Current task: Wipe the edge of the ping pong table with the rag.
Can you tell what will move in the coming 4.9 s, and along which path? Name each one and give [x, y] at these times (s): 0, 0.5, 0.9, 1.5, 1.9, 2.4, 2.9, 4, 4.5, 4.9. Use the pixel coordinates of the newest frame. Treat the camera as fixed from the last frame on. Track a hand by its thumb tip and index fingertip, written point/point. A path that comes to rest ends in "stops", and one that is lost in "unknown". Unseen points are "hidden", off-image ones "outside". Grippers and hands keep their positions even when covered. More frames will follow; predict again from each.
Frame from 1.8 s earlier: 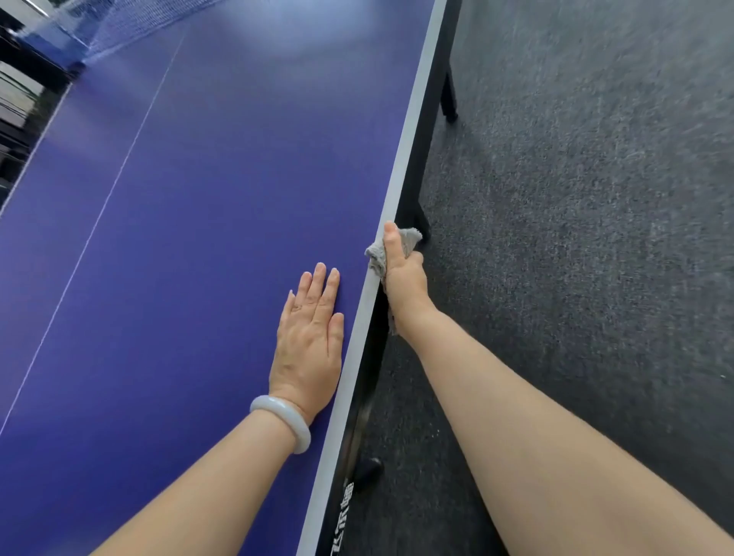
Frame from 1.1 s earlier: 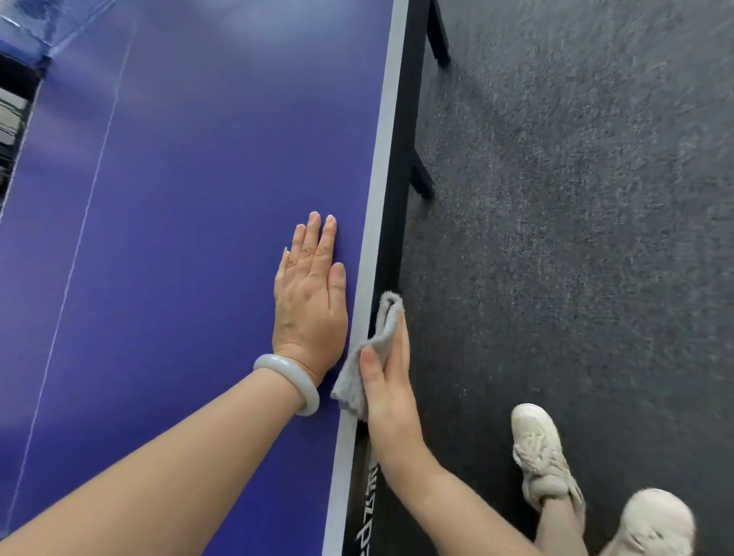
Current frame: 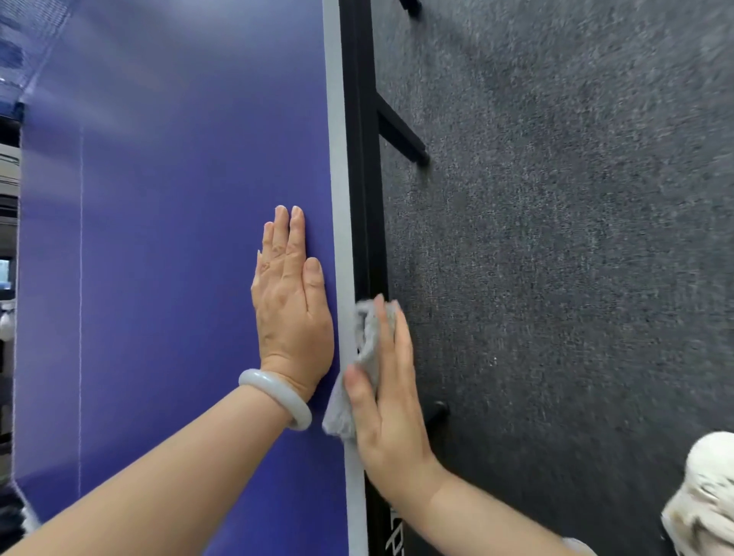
small gray rag: [359, 367] [358, 412] [354, 318] [367, 528] [368, 438] [375, 489] [372, 503] outside outside outside
left hand: [304, 259]/[291, 211] [304, 260]/[293, 213] [291, 265]/[292, 232] [318, 455]/[308, 397] [315, 455]/[307, 396] [315, 448]/[305, 395] [318, 446]/[306, 399] outside outside outside
right hand: [351, 362]/[378, 298] [340, 415]/[379, 340] [332, 318]/[379, 261] [347, 537]/[390, 449] [353, 452]/[388, 384] [362, 502]/[392, 434] [351, 518]/[394, 445] outside outside outside

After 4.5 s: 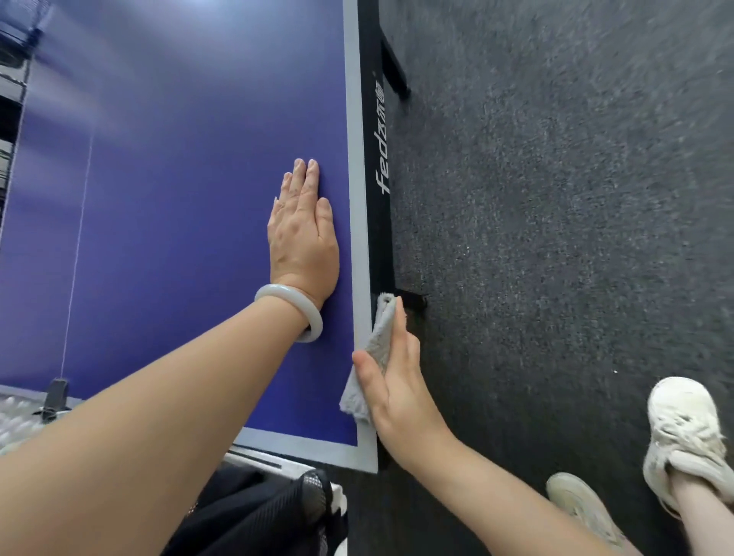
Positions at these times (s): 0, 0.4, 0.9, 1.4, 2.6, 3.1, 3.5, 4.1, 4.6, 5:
small gray rag: [373, 355] [371, 390] [368, 261] [367, 185] [365, 177] [477, 96] outside outside outside outside
left hand: [315, 199]/[307, 163] [316, 197]/[307, 161] [315, 197]/[305, 161] [316, 202]/[307, 162] [321, 201]/[308, 163] [328, 209]/[306, 171] outside outside outside outside
right hand: [357, 350]/[397, 291] [354, 394]/[397, 321] [354, 259]/[390, 217] [357, 167]/[386, 143] [342, 166]/[383, 140] [449, 103]/[457, 44] outside outside outside outside

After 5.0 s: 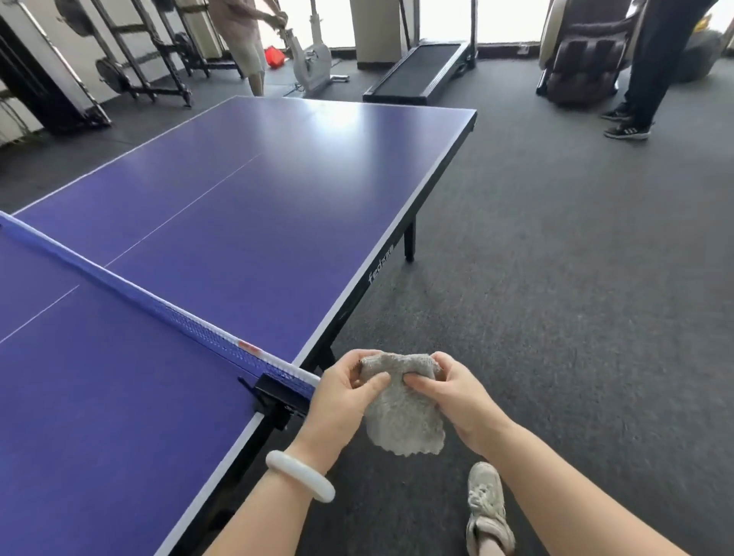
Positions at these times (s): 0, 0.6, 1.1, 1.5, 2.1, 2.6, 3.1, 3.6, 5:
small gray rag: [403, 401] [367, 314] [319, 352] [310, 364] [307, 365] [327, 342] [352, 296] [352, 294] [364, 277]
left hand: [389, 378]/[390, 361] [363, 304]/[374, 300] [321, 302]/[328, 287] [320, 303]/[328, 287] [319, 304]/[327, 287] [319, 304]/[327, 287] [320, 304]/[327, 287] [320, 305]/[328, 288] [353, 253]/[358, 241]
right hand: [402, 380]/[411, 376] [367, 304]/[357, 305] [320, 358]/[306, 351] [288, 370]/[301, 378] [287, 364]/[299, 371] [309, 323]/[317, 331] [352, 278]/[363, 284] [343, 294]/[363, 283] [355, 267]/[380, 275]

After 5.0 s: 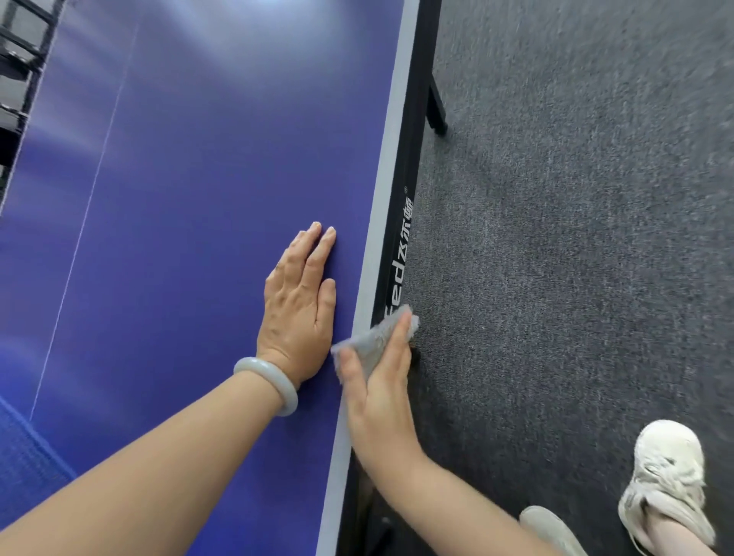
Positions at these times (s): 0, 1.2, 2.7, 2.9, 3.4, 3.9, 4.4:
small gray rag: [375, 343] [400, 173] [414, 82] outside outside outside outside
left hand: [325, 278]/[327, 231] [322, 229]/[327, 209] [366, 69]/[362, 37] [366, 68]/[361, 39] outside outside outside
right hand: [340, 341]/[411, 301] [367, 156]/[409, 166] [384, 70]/[438, 65] outside outside outside outside

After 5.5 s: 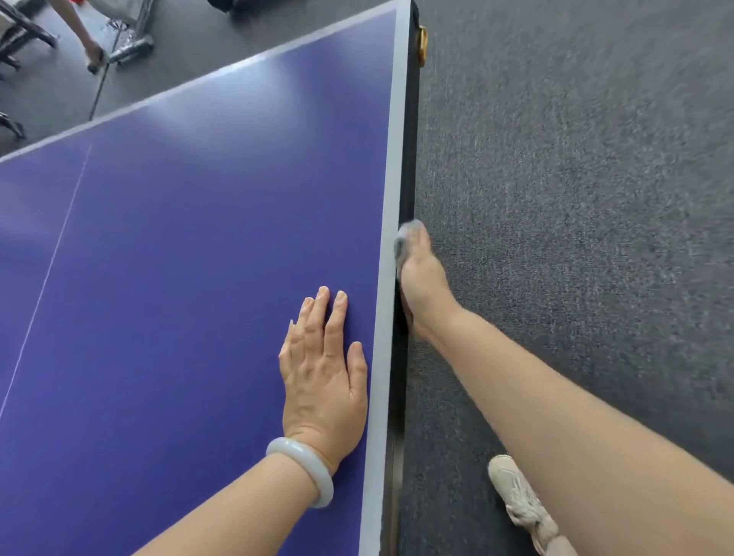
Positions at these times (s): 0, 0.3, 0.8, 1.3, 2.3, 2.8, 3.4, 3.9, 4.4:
small gray rag: [404, 258] [402, 350] [408, 248] [408, 251] [402, 66] [400, 69] [398, 78] [398, 98] [397, 109]
left hand: [351, 343]/[338, 296] [351, 344]/[339, 298] [352, 347]/[339, 305] [361, 148]/[350, 117] [357, 148]/[354, 115] [359, 144]/[353, 118] [359, 139]/[354, 112] stops
right hand: [408, 231]/[402, 226] [403, 296]/[368, 307] [405, 198]/[379, 227] [409, 205]/[394, 220] [405, 58]/[425, 48] [397, 59]/[425, 48] [397, 56]/[424, 57] [396, 73]/[420, 75] [395, 83]/[419, 91]

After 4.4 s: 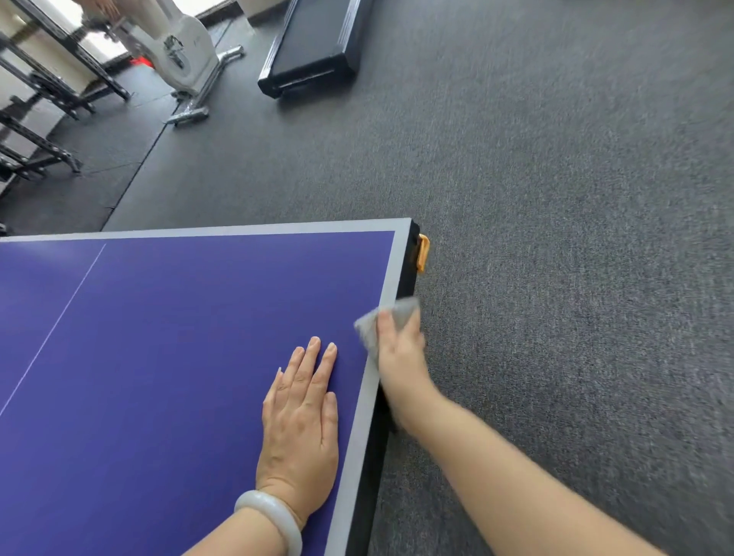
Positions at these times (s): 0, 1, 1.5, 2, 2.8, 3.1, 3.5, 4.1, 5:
small gray rag: [384, 326] [366, 453] [358, 499] [359, 512] [352, 522] outside outside outside outside
left hand: [327, 393]/[330, 345] [327, 394]/[330, 346] [323, 390]/[331, 346] [283, 516]/[294, 468] outside outside outside outside outside
right hand: [383, 309]/[413, 300] [366, 438]/[383, 411] [349, 477]/[365, 437] [348, 491]/[362, 472] [335, 526]/[375, 495] outside outside outside outside

